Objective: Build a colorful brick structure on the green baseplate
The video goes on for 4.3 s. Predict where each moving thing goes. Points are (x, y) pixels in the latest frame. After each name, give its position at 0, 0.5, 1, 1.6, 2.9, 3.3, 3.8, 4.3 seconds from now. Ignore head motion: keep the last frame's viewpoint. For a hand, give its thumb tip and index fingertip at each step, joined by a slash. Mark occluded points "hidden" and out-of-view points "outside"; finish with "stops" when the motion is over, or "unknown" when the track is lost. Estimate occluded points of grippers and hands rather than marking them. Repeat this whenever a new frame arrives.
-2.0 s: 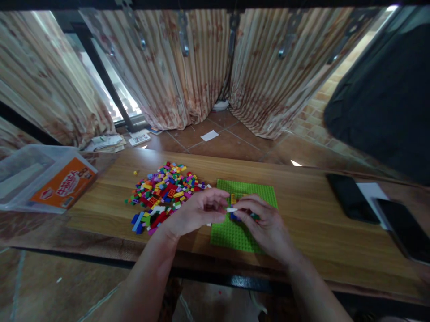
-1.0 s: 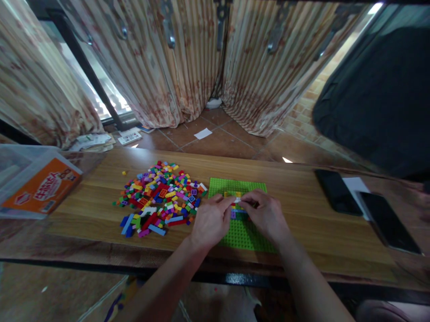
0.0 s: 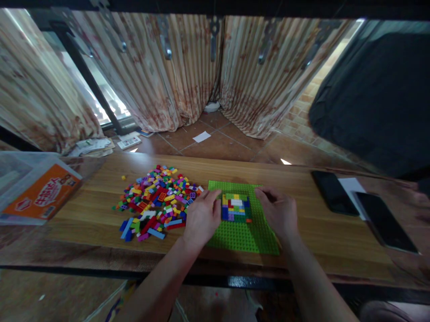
left hand: (218, 200)/(222, 192) (174, 181)/(177, 179) (168, 196)/(175, 196) (169, 197)/(172, 197) (173, 197)/(183, 190) (165, 185)/(170, 179) (134, 196)/(139, 185) (147, 194)/(149, 191)
right hand: (258, 190)/(254, 192) (251, 199)/(246, 198) (251, 199)/(248, 199) (251, 198)/(247, 198) (251, 198)/(247, 199) (250, 200)/(249, 200) (251, 199)/(250, 200) unknown

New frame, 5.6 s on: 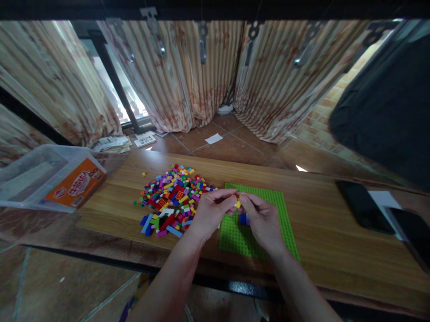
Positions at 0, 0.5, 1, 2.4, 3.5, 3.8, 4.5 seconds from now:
small yellow brick: (238, 204) (231, 207) (220, 211) hidden hidden hidden hidden
small orange brick: hidden hidden hidden (234, 201) (263, 207) stops
left hand: (239, 199)/(239, 192) (231, 199)/(234, 204) (204, 192)/(205, 194) (224, 208)/(228, 205) (226, 208)/(230, 210) (226, 209)/(231, 211) (216, 203)/(223, 204)
right hand: (241, 198)/(234, 195) (236, 201)/(231, 198) (223, 211)/(218, 208) (237, 204)/(232, 198) (266, 209)/(262, 208) (263, 208)/(264, 204) (260, 208)/(260, 201)

